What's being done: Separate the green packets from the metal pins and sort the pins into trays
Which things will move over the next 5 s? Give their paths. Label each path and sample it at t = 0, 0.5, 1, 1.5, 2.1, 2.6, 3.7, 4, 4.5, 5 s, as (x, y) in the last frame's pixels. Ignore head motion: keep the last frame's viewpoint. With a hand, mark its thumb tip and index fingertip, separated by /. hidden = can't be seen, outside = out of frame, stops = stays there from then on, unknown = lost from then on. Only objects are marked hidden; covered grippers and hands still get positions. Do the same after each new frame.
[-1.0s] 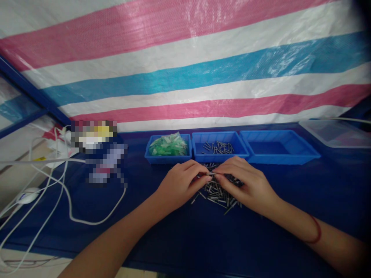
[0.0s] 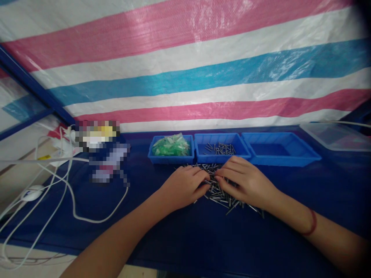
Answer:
right hand: (218, 179)/(216, 179) (213, 191)/(208, 188) (213, 188)/(209, 188) (213, 189)/(209, 188) (213, 189)/(211, 190) (213, 189)/(211, 189) (214, 184)/(211, 185) stops

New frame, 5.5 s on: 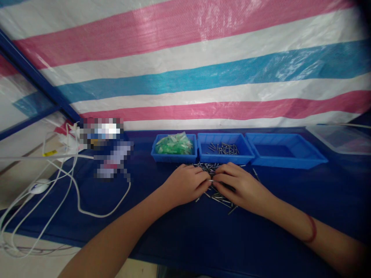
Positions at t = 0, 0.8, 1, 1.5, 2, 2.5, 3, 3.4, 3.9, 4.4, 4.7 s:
metal pin: hidden hidden hidden hidden hidden hidden (212, 175) (216, 175) (216, 177) (220, 147) hidden
left hand: (212, 183)/(206, 185) (208, 181)/(204, 179) (208, 181)/(205, 177) (204, 180)/(203, 177) (204, 184)/(204, 182) (204, 185)/(202, 185) (210, 177)/(208, 178) (215, 179)/(214, 179) (220, 183)/(216, 182) (203, 170)/(204, 171) (209, 184)/(210, 183)
right hand: (216, 184)/(214, 187) (216, 189)/(215, 180) (217, 185)/(213, 180) (220, 188)/(215, 180) (218, 187)/(215, 187) (216, 185)/(215, 187) (218, 180)/(215, 179) (221, 177)/(219, 178) (222, 179)/(220, 181) (226, 152)/(224, 150) (221, 173)/(219, 176)

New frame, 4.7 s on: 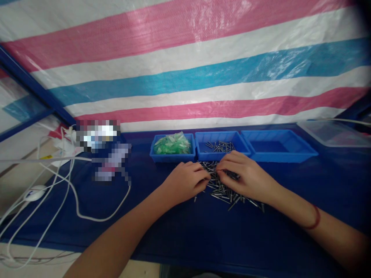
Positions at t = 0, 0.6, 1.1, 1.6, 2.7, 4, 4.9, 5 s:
left hand: (208, 182)/(209, 181) (208, 181)/(205, 181) (208, 175)/(206, 176) (213, 176)/(212, 176) (216, 178)/(214, 175) (205, 174)/(205, 174) (212, 174)/(212, 172) (211, 173)/(212, 171)
right hand: (219, 171)/(218, 174) (217, 179)/(214, 182) (218, 179)/(214, 180) (217, 177)/(214, 178) (220, 175)/(215, 174) (213, 177)/(214, 178) (215, 173)/(211, 172) (214, 173)/(212, 172)

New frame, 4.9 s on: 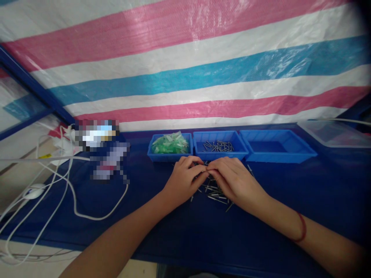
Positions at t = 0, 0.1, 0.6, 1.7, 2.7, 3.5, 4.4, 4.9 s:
metal pin: hidden hidden hidden hidden hidden (212, 172) (209, 172) (212, 158)
left hand: (208, 174)/(209, 172) (208, 172)/(209, 171) (209, 172)/(210, 171) (197, 173)/(203, 172) (233, 223)/(226, 218) (216, 184)/(212, 178) (212, 176)/(212, 177) (207, 172)/(207, 171)
right hand: (211, 173)/(207, 172) (211, 173)/(209, 172) (213, 171)/(212, 173) (223, 174)/(217, 177) (214, 189)/(215, 192) (216, 171)/(212, 169) (215, 174)/(210, 172) (220, 163)/(214, 162)

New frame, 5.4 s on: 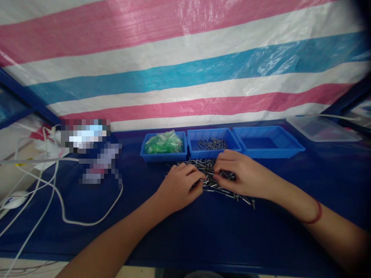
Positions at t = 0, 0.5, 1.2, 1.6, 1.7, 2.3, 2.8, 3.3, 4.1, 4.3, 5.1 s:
left hand: (201, 184)/(205, 182) (205, 184)/(207, 182) (208, 178)/(207, 179) (209, 179)/(208, 178) (206, 176)/(205, 175) (191, 168)/(195, 166) (199, 175)/(194, 173) (195, 173)/(191, 172) (195, 172)/(195, 174) (198, 173)/(197, 174) (203, 173)/(202, 173)
right hand: (216, 175)/(217, 177) (215, 180)/(215, 182) (208, 175)/(208, 175) (208, 176)/(206, 176) (208, 175)/(204, 174) (223, 147)/(221, 143) (212, 167)/(210, 168) (210, 170)/(208, 171) (205, 175)/(200, 171) (206, 173)/(203, 174) (211, 171)/(207, 173)

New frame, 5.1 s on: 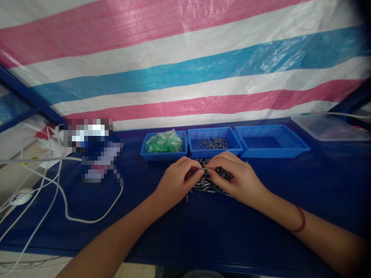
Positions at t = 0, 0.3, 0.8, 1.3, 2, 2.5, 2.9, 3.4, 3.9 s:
metal pin: (204, 168) (216, 142) hidden hidden hidden hidden hidden hidden hidden
left hand: (203, 172)/(202, 173) (201, 172)/(201, 164) (196, 174)/(198, 174) (189, 172)/(193, 171) (178, 168)/(182, 170) (183, 171)/(188, 172) (193, 175)/(197, 175) (204, 181)/(203, 178) (204, 175)/(205, 176)
right hand: (210, 171)/(206, 172) (222, 148)/(220, 148) (219, 156)/(217, 154) (216, 169)/(213, 172) (222, 174)/(218, 178) (212, 180)/(209, 181) (209, 177)/(207, 179) (212, 176)/(206, 178) (209, 170)/(207, 168)

